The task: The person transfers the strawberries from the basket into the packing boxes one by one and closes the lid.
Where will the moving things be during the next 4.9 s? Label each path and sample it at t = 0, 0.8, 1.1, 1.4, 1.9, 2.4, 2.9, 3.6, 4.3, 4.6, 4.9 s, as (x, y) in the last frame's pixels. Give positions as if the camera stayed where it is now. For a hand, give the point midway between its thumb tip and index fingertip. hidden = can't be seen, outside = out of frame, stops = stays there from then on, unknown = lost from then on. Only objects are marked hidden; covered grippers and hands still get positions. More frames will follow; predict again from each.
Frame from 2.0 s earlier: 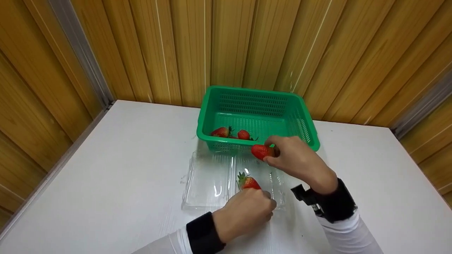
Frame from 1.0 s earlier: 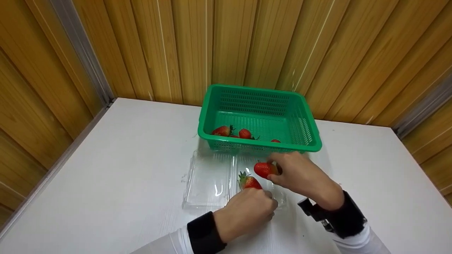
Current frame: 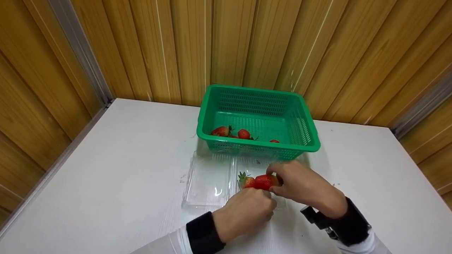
large elongated red strawberry: (266, 182) (265, 187) (264, 188) (265, 188) (264, 190) hidden hidden hidden (270, 193) stops
right hand: (272, 186) (267, 191) (269, 192) (270, 192) (269, 195) (268, 198) (268, 200) (268, 201) (271, 193) (270, 180) (271, 170)

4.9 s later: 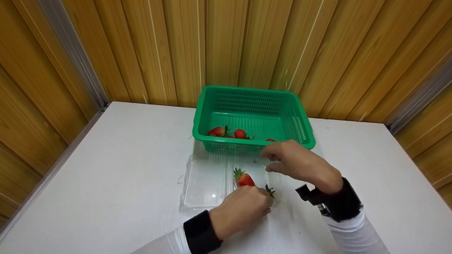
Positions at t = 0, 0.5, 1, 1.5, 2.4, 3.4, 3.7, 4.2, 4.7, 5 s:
right hand: (267, 169) (270, 148) (272, 129) (282, 123) (277, 126) (274, 140) stops

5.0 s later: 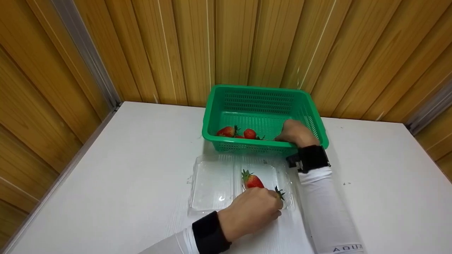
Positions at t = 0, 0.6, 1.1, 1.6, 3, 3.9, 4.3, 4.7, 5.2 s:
small red strawberry: hidden (282, 139) (284, 139) (286, 137) (294, 134) (293, 145) (286, 150) (279, 165) (272, 175)
right hand: (284, 142) (287, 140) (290, 139) (290, 140) (297, 139) (294, 148) (287, 155) (280, 172) (275, 181)

